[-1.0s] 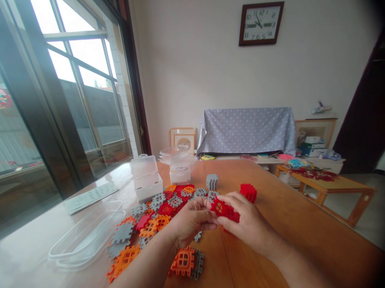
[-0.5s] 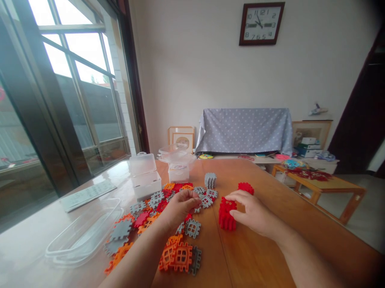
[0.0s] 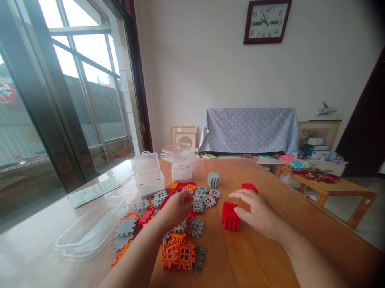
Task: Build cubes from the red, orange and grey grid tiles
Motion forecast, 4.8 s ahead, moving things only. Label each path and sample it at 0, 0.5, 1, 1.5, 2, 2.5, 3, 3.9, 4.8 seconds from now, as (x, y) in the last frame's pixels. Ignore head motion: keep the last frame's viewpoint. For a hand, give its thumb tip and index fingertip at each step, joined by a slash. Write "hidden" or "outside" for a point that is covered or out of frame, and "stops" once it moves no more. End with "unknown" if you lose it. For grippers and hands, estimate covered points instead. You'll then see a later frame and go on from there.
red window grid tile: hidden (190, 212) (189, 205) (221, 207) (220, 205) (220, 203) (218, 208) (231, 206) (231, 206)
left hand: (192, 207)/(192, 205) (189, 218)/(189, 208) (186, 205)/(191, 204) (218, 214)/(215, 208) (217, 208)/(209, 200) (218, 208)/(210, 197) (214, 205)/(208, 194) (221, 213)/(221, 204) (228, 223)/(234, 212)
right hand: (239, 209)/(229, 198) (233, 205)/(227, 197) (233, 203)/(227, 196) (224, 220)/(218, 195) (223, 217)/(218, 194) (224, 215)/(219, 193) (225, 221)/(218, 195) (235, 218)/(236, 204) (246, 236)/(247, 235)

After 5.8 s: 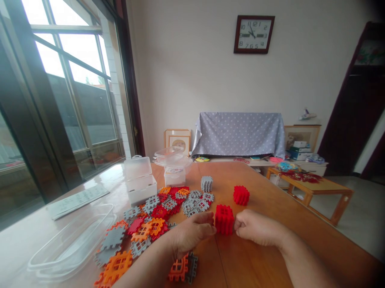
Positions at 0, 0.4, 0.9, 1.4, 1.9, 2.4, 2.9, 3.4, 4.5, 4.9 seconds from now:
red window grid tile: hidden hidden hidden hidden hidden (173, 210) (202, 206) (213, 205) (223, 208) (223, 208)
left hand: (217, 231)/(218, 216) (199, 217)/(202, 207) (162, 204)/(165, 199) (169, 214)/(173, 210) (162, 205)/(164, 203) (169, 209)/(166, 213) (197, 199)/(194, 205) (212, 210)/(209, 209) (188, 195)/(185, 196) (166, 214)/(166, 211)
right hand: (241, 236)/(244, 237) (241, 215)/(244, 221) (230, 204)/(228, 207) (229, 203)/(225, 202) (229, 203)/(225, 202) (231, 203)/(226, 201) (216, 218)/(213, 199) (218, 217)/(215, 203) (231, 204)/(230, 194) (227, 206)/(228, 214)

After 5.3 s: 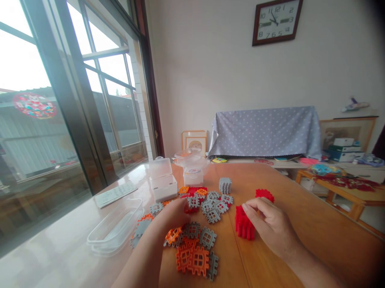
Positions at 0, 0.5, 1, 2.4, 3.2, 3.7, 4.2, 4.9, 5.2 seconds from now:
solid red tile: hidden (214, 207) (228, 214) (273, 187) (264, 190) (263, 188) (263, 190) hidden hidden
left hand: (186, 219)/(187, 213) (211, 197)/(212, 193) (223, 205)/(224, 198) (194, 189)/(192, 192) (195, 189)/(193, 193) (195, 190)/(194, 194) (194, 190)/(193, 194) (185, 202)/(186, 195) (190, 214)/(191, 202)
right hand: (248, 209)/(250, 218) (234, 223)/(231, 203) (231, 226)/(228, 203) (273, 193)/(272, 183) (271, 199)/(260, 186) (272, 200)/(258, 187) (269, 201)/(259, 191) (220, 205)/(217, 199) (203, 223)/(199, 222)

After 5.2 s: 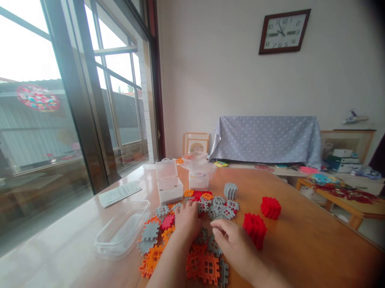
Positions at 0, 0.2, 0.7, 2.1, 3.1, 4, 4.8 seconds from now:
left hand: (198, 219)/(198, 207) (197, 217)/(198, 211) (190, 204)/(192, 204) (201, 202)/(201, 204) (205, 204)/(198, 208) (193, 211)/(191, 215) (223, 210)/(218, 213)
right hand: (215, 230)/(210, 229) (217, 237)/(211, 237) (218, 238)/(212, 239) (220, 243)/(215, 245) (221, 241)/(218, 244) (222, 237)/(217, 240) (227, 220)/(233, 207)

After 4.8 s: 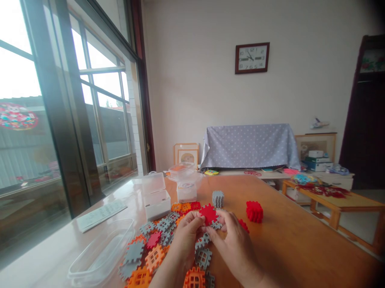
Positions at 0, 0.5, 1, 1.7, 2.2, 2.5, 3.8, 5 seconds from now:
stack of red grid tiles: (244, 227) (244, 227) (244, 227) (244, 227) (244, 227) (244, 227) (239, 235) (240, 235)
solid red tile: (209, 214) (216, 208) (258, 198) (253, 204) (254, 203) (253, 203) hidden hidden
left hand: (206, 217)/(202, 222) (204, 213)/(205, 216) (201, 212)/(201, 217) (204, 213)/(203, 219) (205, 213)/(203, 219) (205, 213)/(205, 219) (229, 222)/(239, 221) (212, 229)/(210, 222)
right hand: (211, 227)/(217, 214) (220, 219)/(225, 207) (261, 204)/(269, 201) (254, 208)/(264, 202) (252, 209)/(261, 202) (253, 204)/(263, 199) (244, 210)/(238, 209) (259, 203)/(246, 208)

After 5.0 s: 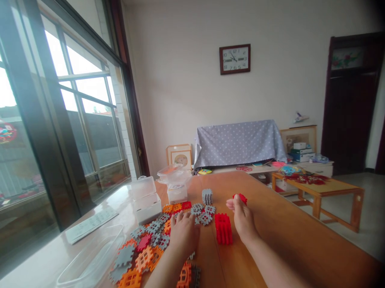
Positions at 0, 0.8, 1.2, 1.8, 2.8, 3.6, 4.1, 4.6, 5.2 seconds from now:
stack of red grid tiles: (223, 229) (223, 229) (223, 229) (223, 229) (223, 229) (223, 221) (222, 216) (222, 211) (220, 204)
left hand: (198, 226)/(197, 220) (203, 226)/(203, 220) (205, 239)/(205, 218) (224, 273)/(226, 267) (251, 269)/(238, 258) (249, 253)/(235, 247) (248, 242)/(235, 242) (246, 232)/(232, 232) (241, 222)/(228, 220)
right hand: (238, 198)/(229, 203) (242, 195)/(232, 201) (247, 194)/(236, 199) (252, 193)/(240, 197) (268, 192)/(253, 196) (265, 193)/(253, 196) stops

